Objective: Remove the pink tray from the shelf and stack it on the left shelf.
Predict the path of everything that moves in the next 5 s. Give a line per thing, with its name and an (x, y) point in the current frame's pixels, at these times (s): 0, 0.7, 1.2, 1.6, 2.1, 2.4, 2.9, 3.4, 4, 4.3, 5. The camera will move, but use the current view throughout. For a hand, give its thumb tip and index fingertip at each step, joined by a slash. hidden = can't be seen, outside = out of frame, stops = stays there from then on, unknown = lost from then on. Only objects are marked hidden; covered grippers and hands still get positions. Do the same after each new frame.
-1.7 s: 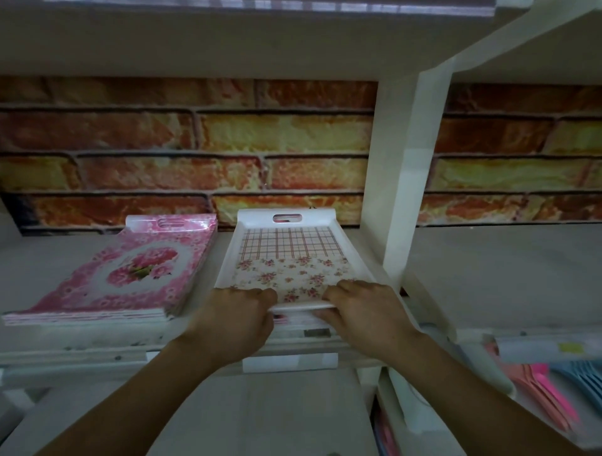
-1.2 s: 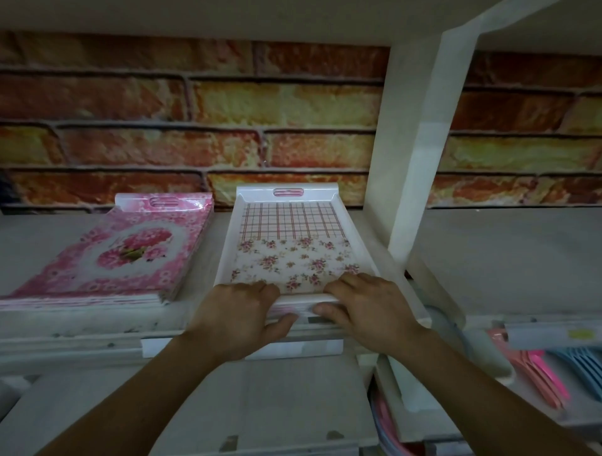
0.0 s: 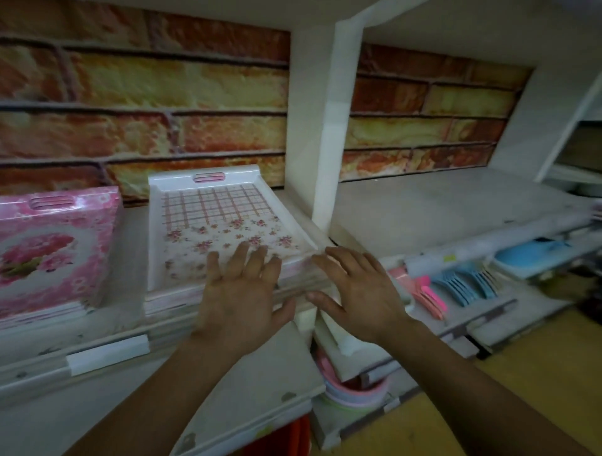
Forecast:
left hand: (291, 296)/(268, 265) outside/(550, 344) outside outside outside outside outside outside outside outside outside
right hand: (310, 289)/(318, 259) outside outside outside outside outside outside outside outside outside outside

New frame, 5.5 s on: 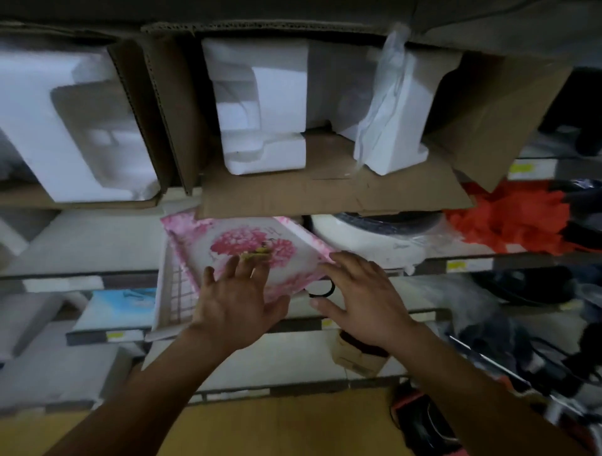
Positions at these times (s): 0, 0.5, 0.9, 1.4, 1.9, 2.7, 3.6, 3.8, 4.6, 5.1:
pink floral tray: (249, 250) (249, 250) (249, 259) (250, 257) (235, 269) outside hidden hidden hidden hidden
left hand: (288, 294)/(270, 252) (293, 303)/(268, 276) (270, 302)/(269, 307) (267, 306)/(265, 304) (249, 367)/(256, 359) unknown
right hand: (314, 298)/(319, 267) (318, 292)/(307, 263) (325, 284)/(316, 281) (332, 279)/(329, 281) (338, 303)/(336, 303) outside outside unknown

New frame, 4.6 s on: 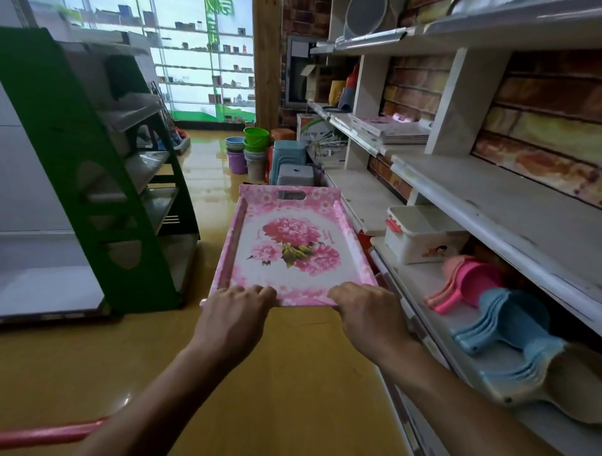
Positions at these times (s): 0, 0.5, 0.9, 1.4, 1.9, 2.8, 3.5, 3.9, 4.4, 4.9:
pink floral tray: (292, 247) (291, 190) (282, 175) (267, 150) (275, 142) (315, 114) (365, 109) (391, 118) (397, 126) (397, 126)
left hand: (275, 295)/(269, 296) (282, 225)/(280, 224) (277, 196)/(274, 197) (257, 160)/(255, 162) (265, 154)/(263, 152) (297, 127)/(299, 123) (335, 113)/(336, 110) (358, 121)/(358, 117) (366, 123)/(367, 121) (367, 120)/(369, 123)
right hand: (345, 308)/(336, 305) (327, 225)/(322, 223) (310, 203)/(306, 199) (288, 174)/(283, 169) (292, 159)/(288, 155) (325, 126)/(322, 124) (354, 123)/(351, 118) (368, 129)/(366, 124) (376, 131)/(376, 127) (376, 127)/(378, 128)

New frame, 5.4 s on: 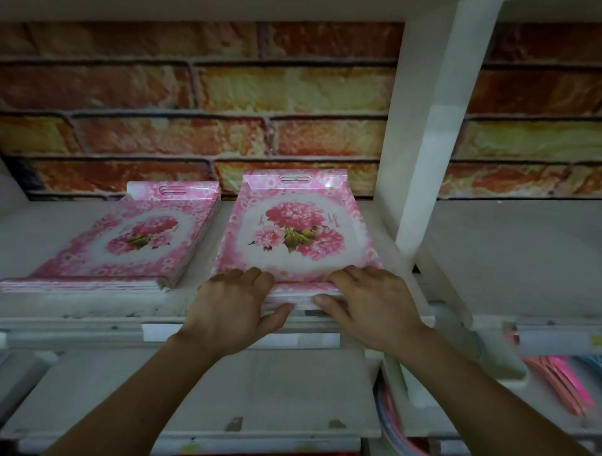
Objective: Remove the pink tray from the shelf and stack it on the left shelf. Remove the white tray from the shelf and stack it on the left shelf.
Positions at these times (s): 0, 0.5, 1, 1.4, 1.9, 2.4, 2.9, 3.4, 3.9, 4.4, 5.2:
left hand: (290, 303)/(266, 288) (290, 304)/(265, 290) (372, 390)/(352, 325) outside unknown
right hand: (319, 292)/(335, 285) (319, 293)/(336, 284) (406, 402)/(431, 349) outside unknown

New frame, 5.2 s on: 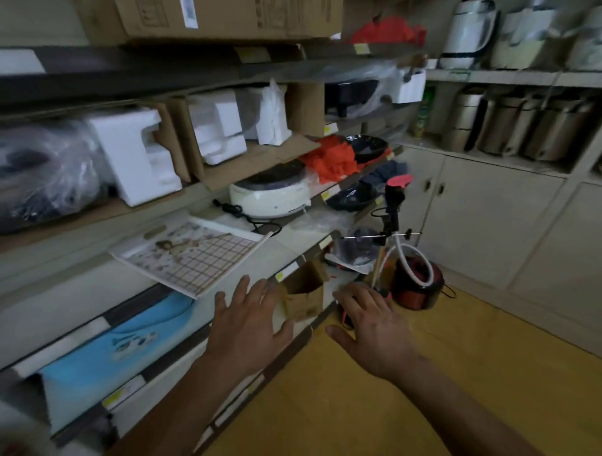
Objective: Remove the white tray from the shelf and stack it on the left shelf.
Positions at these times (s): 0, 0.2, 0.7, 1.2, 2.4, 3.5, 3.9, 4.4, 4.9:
white plaid tray with twine: (191, 252) (191, 252) (191, 252) (191, 252) (200, 257) outside hidden hidden hidden
left hand: (292, 318)/(278, 282) (283, 300)/(264, 282) (253, 262)/(235, 261) (245, 273)/(221, 268) (232, 283)/(230, 277) outside unknown
right hand: (327, 324)/(334, 293) (318, 301)/(319, 273) (275, 251)/(278, 242) (257, 260)/(246, 246) (262, 252)/(255, 253) (183, 437)/(178, 455) outside unknown

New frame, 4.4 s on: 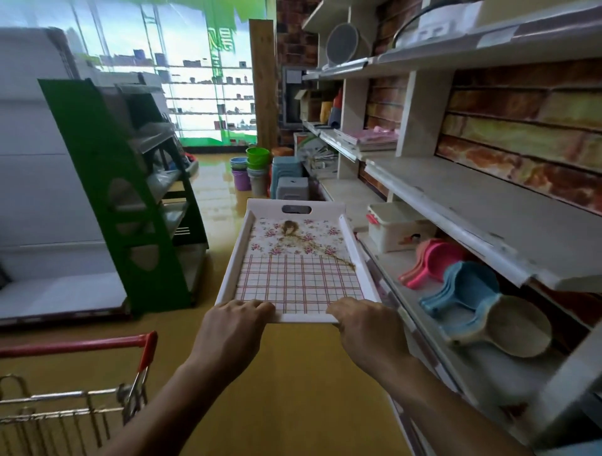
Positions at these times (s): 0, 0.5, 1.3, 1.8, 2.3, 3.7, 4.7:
white plaid tray with twine: (297, 261) (287, 220) (242, 179) (237, 164) (246, 154) (298, 130) (353, 125)
left hand: (271, 319)/(274, 314) (269, 266)/(270, 261) (229, 197)/(231, 194) (229, 180)/(230, 179) (236, 167)/(237, 167) (281, 142)/(285, 139) (330, 134)/(332, 132)
right hand: (348, 330)/(339, 329) (325, 260)/(320, 261) (267, 206)/(262, 205) (258, 186)/(254, 184) (263, 173)/(260, 171) (302, 143)/(299, 140) (341, 140)/(340, 135)

